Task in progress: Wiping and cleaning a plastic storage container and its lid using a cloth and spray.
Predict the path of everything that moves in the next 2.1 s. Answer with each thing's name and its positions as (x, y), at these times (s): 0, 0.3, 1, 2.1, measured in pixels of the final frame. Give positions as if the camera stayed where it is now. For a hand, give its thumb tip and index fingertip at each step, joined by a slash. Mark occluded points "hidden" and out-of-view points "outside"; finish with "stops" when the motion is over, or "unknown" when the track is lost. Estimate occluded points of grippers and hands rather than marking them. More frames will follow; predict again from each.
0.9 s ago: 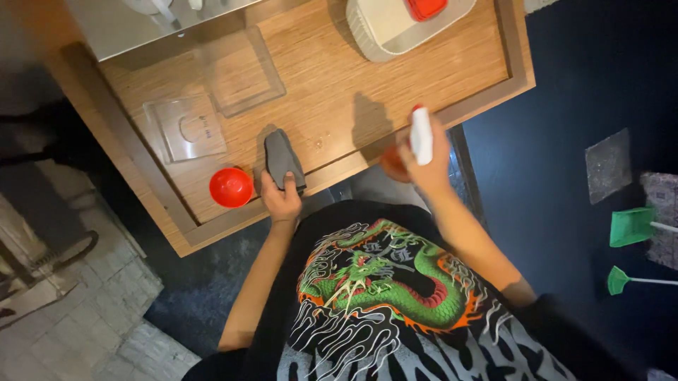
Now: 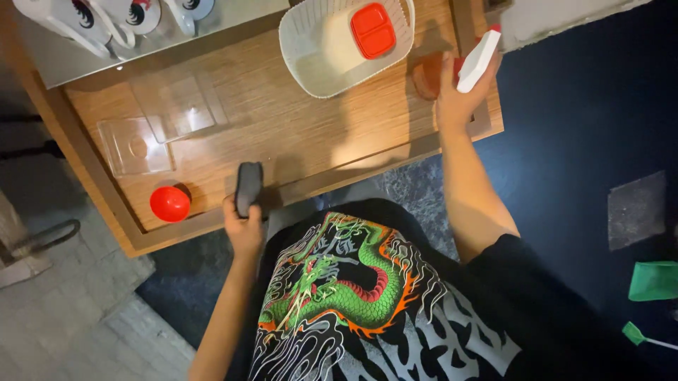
orange spray bottle with white trigger head: (447, 73) (445, 85) (436, 105) (436, 105)
dark gray cloth: (249, 187) (319, 187) (368, 184) (220, 187)
left hand: (251, 206)/(242, 193) (312, 204)/(304, 196) (359, 200)/(357, 189) (235, 211)/(224, 204)
right hand: (447, 56)/(493, 42) (424, 94)/(461, 61) (372, 197)/(359, 183) (232, 204)/(200, 199)

